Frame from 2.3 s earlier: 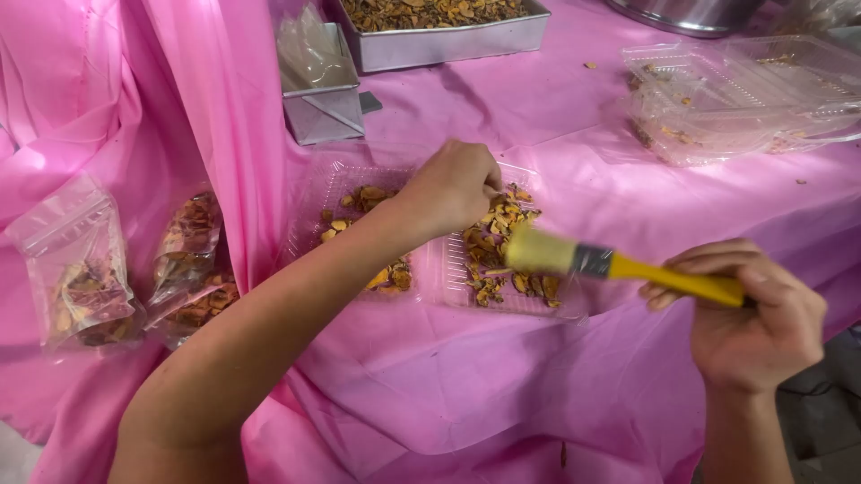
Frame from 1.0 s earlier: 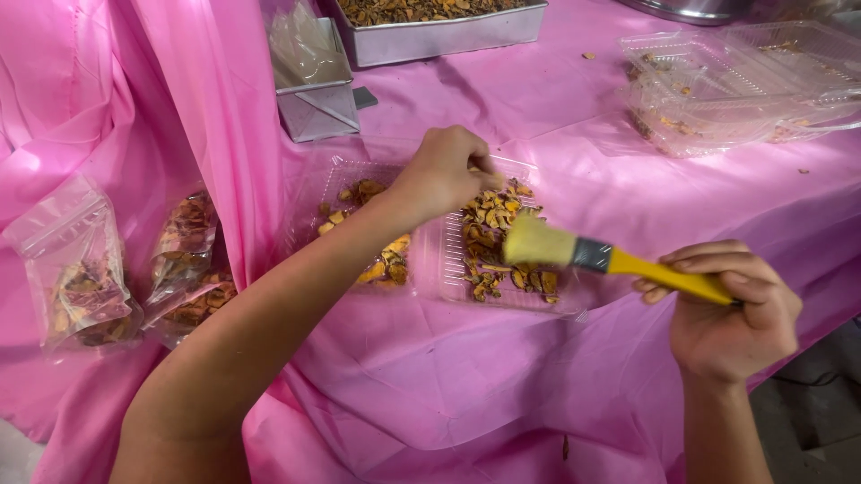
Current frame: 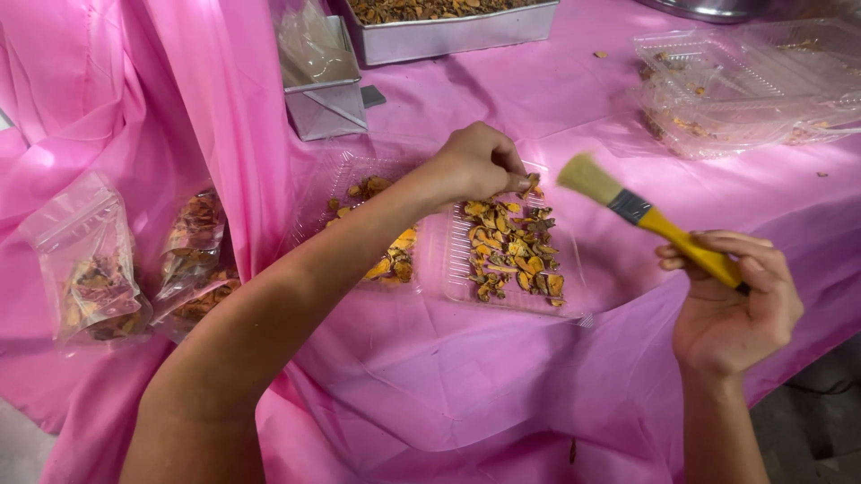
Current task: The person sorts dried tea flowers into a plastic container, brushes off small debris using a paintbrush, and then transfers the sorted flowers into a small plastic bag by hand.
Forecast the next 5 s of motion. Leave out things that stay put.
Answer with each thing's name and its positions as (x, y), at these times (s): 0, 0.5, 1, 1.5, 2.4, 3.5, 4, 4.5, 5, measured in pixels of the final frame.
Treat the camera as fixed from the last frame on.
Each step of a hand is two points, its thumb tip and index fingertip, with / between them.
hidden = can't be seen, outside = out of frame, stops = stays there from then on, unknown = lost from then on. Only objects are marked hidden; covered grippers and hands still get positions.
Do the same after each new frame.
yellow-handled paintbrush: (652, 221) (605, 250) (683, 239) (623, 255) (703, 258) (634, 249) (712, 251) (657, 241) (675, 241)
left hand: (528, 189)/(525, 184) (536, 180)/(530, 182) (518, 211)/(539, 221) (542, 190)/(551, 184) (527, 207)/(540, 218) (524, 186)/(531, 169) (526, 181)/(543, 183) (550, 180)/(555, 182) (469, 200)/(506, 180)
right hand: (748, 268)/(715, 253) (705, 270)/(670, 265) (786, 282)/(747, 270) (726, 287)/(680, 275) (821, 298)/(771, 285) (741, 276)/(701, 270) (829, 291)/(779, 278) (767, 280)/(724, 269) (787, 278)/(746, 267)

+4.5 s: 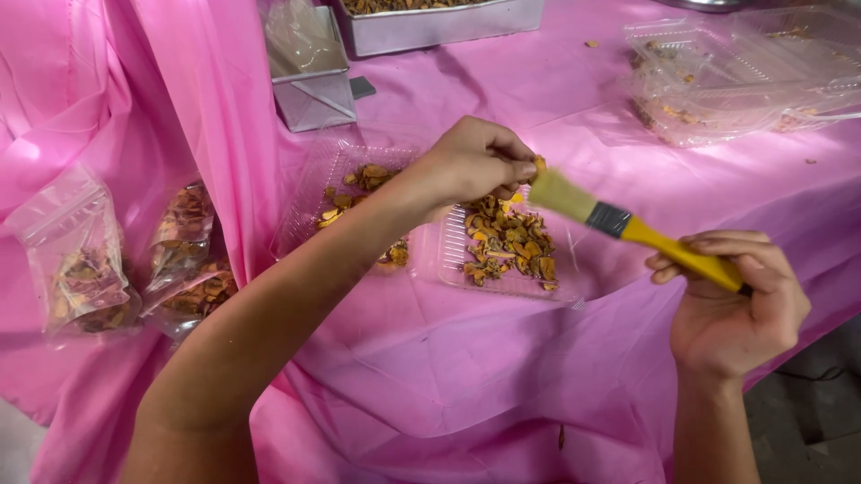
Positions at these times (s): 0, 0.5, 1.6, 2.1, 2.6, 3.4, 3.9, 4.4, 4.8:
yellow-handled paintbrush: (638, 231) (655, 231) (705, 223) (660, 253) (626, 241) (643, 253) (722, 189) (628, 165) (625, 172)
left hand: (532, 171)/(538, 173) (454, 192)/(490, 172) (461, 202)/(477, 216) (483, 210)/(511, 224) (514, 191)/(532, 189) (508, 217)/(521, 224) (436, 123)/(453, 144) (298, 14)/(269, 28) (288, 23)/(271, 22)
right hand: (744, 268)/(702, 258) (764, 266)/(723, 255) (821, 286)/(781, 269) (764, 294)/(723, 284) (725, 292)/(693, 284) (739, 299)/(704, 290) (776, 236)/(768, 221) (640, 203)/(625, 184) (639, 216)/(623, 191)

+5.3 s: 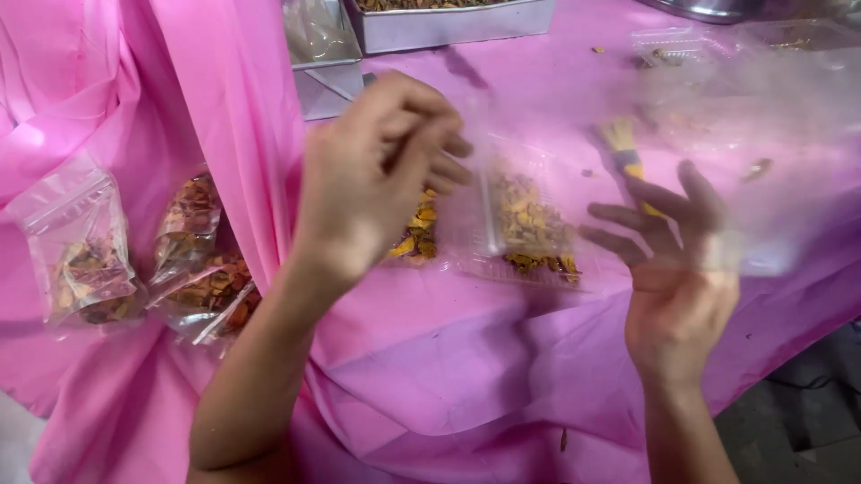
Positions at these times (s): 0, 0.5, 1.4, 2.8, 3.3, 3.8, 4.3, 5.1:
clear zip pouch: (632, 181) (624, 138) (592, 167) (645, 243) (609, 217) (599, 203) (588, 213) (444, 201)
left hand: (449, 124)/(452, 129) (524, 182)/(507, 181) (558, 264)/(569, 177) (497, 171)/(513, 132) (483, 167)/(480, 172) (506, 180)/(513, 127) (488, 178)/(450, 101) (516, 260)/(525, 172)
right hand: (694, 240)/(686, 173) (530, 245)/(587, 182) (569, 274)/(578, 224) (696, 290)/(661, 256) (667, 266)/(670, 188) (651, 248)/(655, 187) (649, 251)/(631, 186) (520, 223)/(491, 193)

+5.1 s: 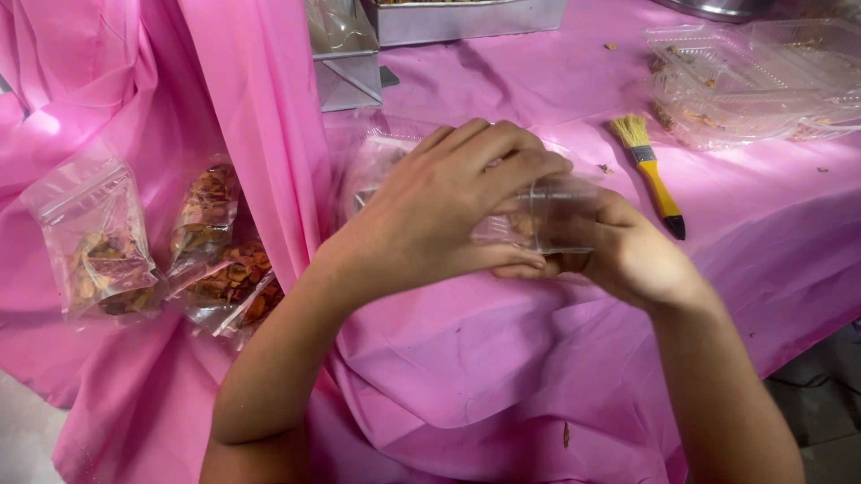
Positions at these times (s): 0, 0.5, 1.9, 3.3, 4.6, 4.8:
clear zip pouch: (471, 199) (424, 186) (431, 181) (434, 185) (454, 170) (452, 145)
large handful of dried tea flowers: (542, 220) (542, 220) (584, 116) (547, 148) (509, 159) (493, 133)
left hand: (547, 259)/(560, 170) (417, 169)/(485, 142) (517, 220)/(494, 105) (514, 203)/(495, 122) (535, 194)/(506, 99) (534, 155)/(483, 65)
right hand: (546, 221)/(515, 191) (509, 174)/(503, 158) (595, 70)/(591, 111) (551, 121)/(538, 115) (618, 82)/(555, 84) (572, 136)/(541, 152)

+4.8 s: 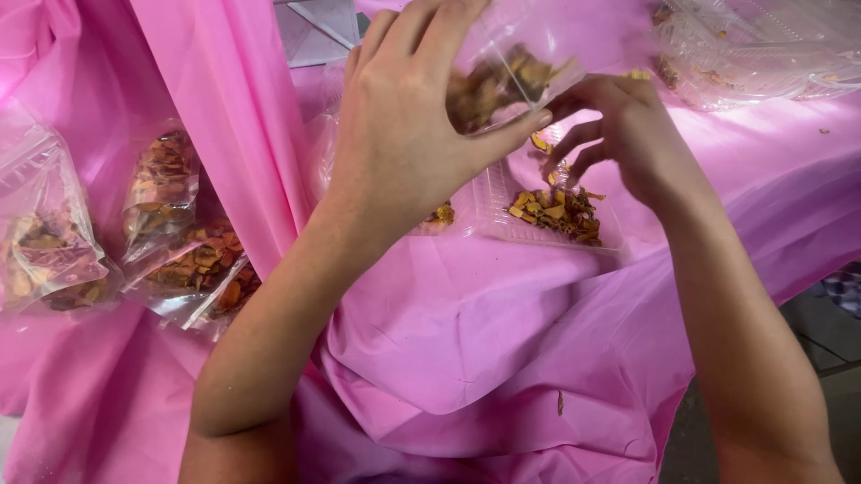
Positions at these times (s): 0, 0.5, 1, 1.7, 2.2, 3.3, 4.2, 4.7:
clear zip pouch: (451, 101) (418, 160) (400, 153) (401, 153) (402, 153) (416, 149) (428, 139) (419, 150)
large handful of dried tea flowers: (495, 87) (354, 178) (341, 179) (345, 181) (348, 179) stops
small handful of dried tea flowers: (557, 212) (557, 212) (533, 208) (533, 197) (531, 198) (540, 212) (551, 67) (499, 130)
left hand: (545, 113)/outside (428, 178)/(481, 102) (484, 181)/(463, 89) (487, 178)/(461, 87) (487, 179)/(464, 88) (484, 168)/(479, 84) (538, 152)/(504, 12) (501, 158)/(497, 33)
right hand: (580, 92)/(544, 111) (551, 143)/(543, 156) (542, 215)/(548, 188) (540, 203)/(537, 166) (536, 204)/(522, 187) (524, 208)/(532, 229) (568, 22)/(564, 17) (594, 77)/(577, 75)

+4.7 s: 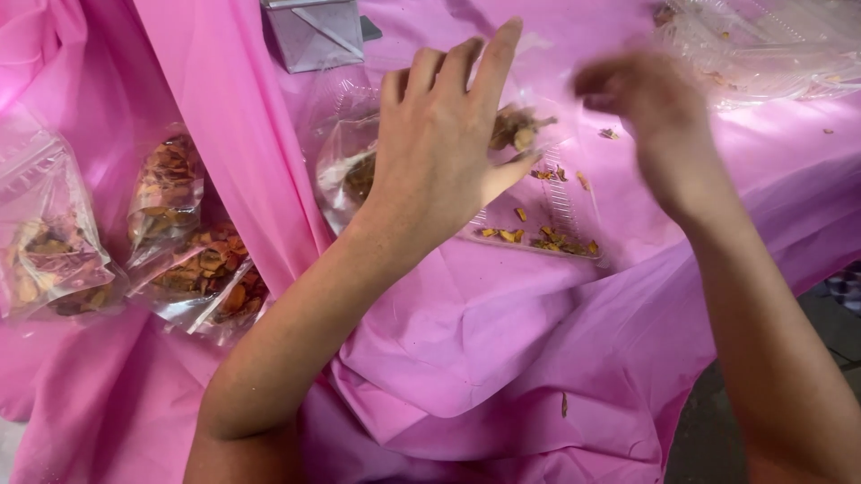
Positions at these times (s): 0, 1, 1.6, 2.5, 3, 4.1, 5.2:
clear zip pouch: (428, 151) (396, 158) (400, 160) (401, 162) (430, 155) (415, 161) (437, 154)
small handful of dried tea flowers: (514, 130) (480, 155) hidden hidden (517, 162) (496, 183) (512, 158)
left hand: (509, 159)/(507, 33) (467, 171)/(472, 84) (473, 186)/(477, 102) (478, 188)/(475, 97) (501, 182)/(523, 84) (487, 208)/(498, 124) (527, 188)/(517, 75)
right hand: (604, 76)/(586, 75) (544, 314)/(517, 262) (555, 288)/(491, 252) (582, 267)/(558, 262) (605, 167)/(603, 142) (585, 242)/(534, 236) (589, 171)/(572, 153)

